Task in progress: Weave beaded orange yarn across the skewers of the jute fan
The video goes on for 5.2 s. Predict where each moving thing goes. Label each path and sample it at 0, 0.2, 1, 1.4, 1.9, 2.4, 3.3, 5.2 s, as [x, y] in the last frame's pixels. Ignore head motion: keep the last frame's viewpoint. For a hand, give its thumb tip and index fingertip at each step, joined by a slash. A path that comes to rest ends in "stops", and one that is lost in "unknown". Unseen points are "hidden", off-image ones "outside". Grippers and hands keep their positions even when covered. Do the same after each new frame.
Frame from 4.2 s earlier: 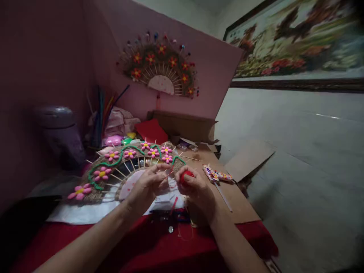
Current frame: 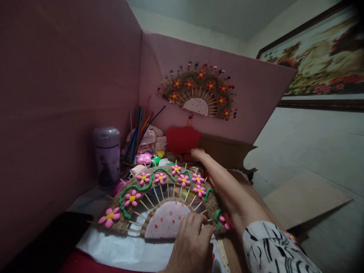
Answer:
orange yarn ball: hidden hidden [195, 142] [200, 175] [197, 208] [206, 244] [206, 250] hidden
left hand: [199, 243]/[215, 233] [201, 241]/[212, 236] [199, 229]/[210, 227] [187, 199]/[182, 180] [199, 200]/[197, 199] [217, 235]/[217, 236] [216, 250]/[215, 260] unknown

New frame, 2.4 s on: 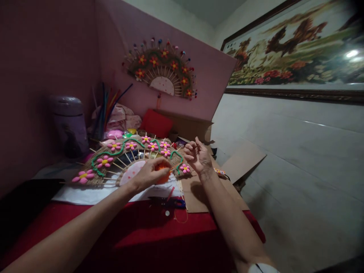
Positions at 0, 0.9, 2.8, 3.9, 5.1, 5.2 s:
orange yarn ball: [163, 175] [164, 182] hidden [159, 186] stops
small black snips: [167, 204] [167, 204] [167, 204] [177, 153] [179, 152] [185, 149]
left hand: [170, 169]/[171, 170] [171, 180]/[171, 186] unknown
right hand: [196, 135]/[196, 147] [176, 181]/[184, 183] [174, 179]/[173, 182] [170, 157]/[172, 164] [170, 154]/[172, 159] [175, 151]/[175, 156]

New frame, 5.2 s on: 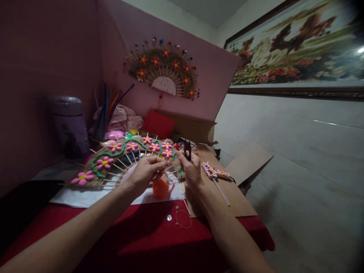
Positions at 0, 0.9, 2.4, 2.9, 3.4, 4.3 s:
small black snips: [187, 150] [175, 154] [168, 162] [167, 162] [167, 163] [174, 160]
left hand: [170, 163]/[163, 169] [163, 155]/[159, 158] [166, 159]/[164, 161] [167, 159]/[165, 162] [167, 161]/[165, 157] [156, 148]/[164, 154]
right hand: [177, 152]/[177, 157] [172, 159]/[172, 153] [169, 159]/[163, 168] [169, 159]/[163, 169] [168, 159]/[162, 168] [164, 165]/[164, 163]

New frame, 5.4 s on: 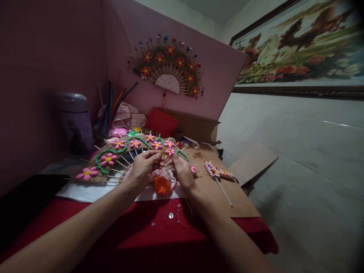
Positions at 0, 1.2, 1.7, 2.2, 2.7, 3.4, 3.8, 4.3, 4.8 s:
left hand: [165, 154]/[161, 155] [169, 157]/[167, 160] [169, 158]/[167, 161] [169, 157]/[167, 158] [168, 156]/[165, 157] [168, 158]/[165, 159] [169, 159]/[165, 161] [169, 160]/[166, 161] [169, 157]/[167, 159]
right hand: [174, 153]/[169, 165] [168, 158]/[165, 169] [168, 159]/[166, 170] [179, 152]/[173, 163] [175, 156]/[169, 164] [168, 159]/[165, 167] [167, 160]/[166, 165] [167, 161]/[167, 166] [177, 154]/[173, 162]

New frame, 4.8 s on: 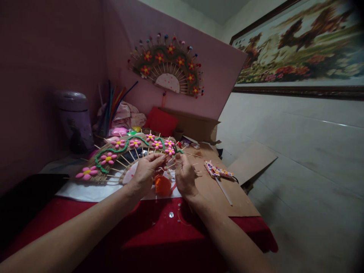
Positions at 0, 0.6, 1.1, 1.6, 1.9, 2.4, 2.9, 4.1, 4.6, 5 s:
small black snips: [177, 154] [168, 158] [168, 159] [168, 157] [173, 155] [187, 159] hidden hidden hidden hidden
small bowl of beads: hidden hidden hidden hidden hidden hidden hidden hidden [160, 124] [119, 182]
left hand: [170, 156]/[167, 159] [169, 158]/[165, 157] [170, 160]/[165, 158] [169, 160]/[166, 159] [170, 158]/[167, 159] [163, 151]/[160, 152] [166, 153]/[165, 156] unknown
right hand: [177, 154]/[173, 161] [167, 160]/[166, 164] [166, 160]/[169, 163] [166, 161]/[169, 164] [172, 157]/[172, 161] [182, 160]/[185, 162] [171, 166]/[168, 162] [159, 182]/[158, 183] [168, 180]/[163, 182] [163, 188]/[158, 190]

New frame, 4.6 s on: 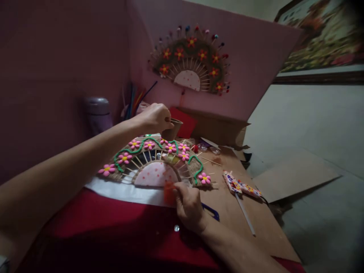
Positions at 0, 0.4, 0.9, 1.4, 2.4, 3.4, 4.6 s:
small bowl of beads: [172, 128] [123, 189] [119, 191] [123, 197] [126, 203] [127, 200] [127, 198]
left hand: [173, 126]/[163, 128] [107, 181]/[111, 184] [100, 210]/[115, 206] [103, 215]/[116, 212] [109, 221]/[120, 217] [112, 215]/[122, 213] [115, 214]/[124, 212]
right hand: [175, 190]/[170, 191] [169, 199]/[164, 199] stops

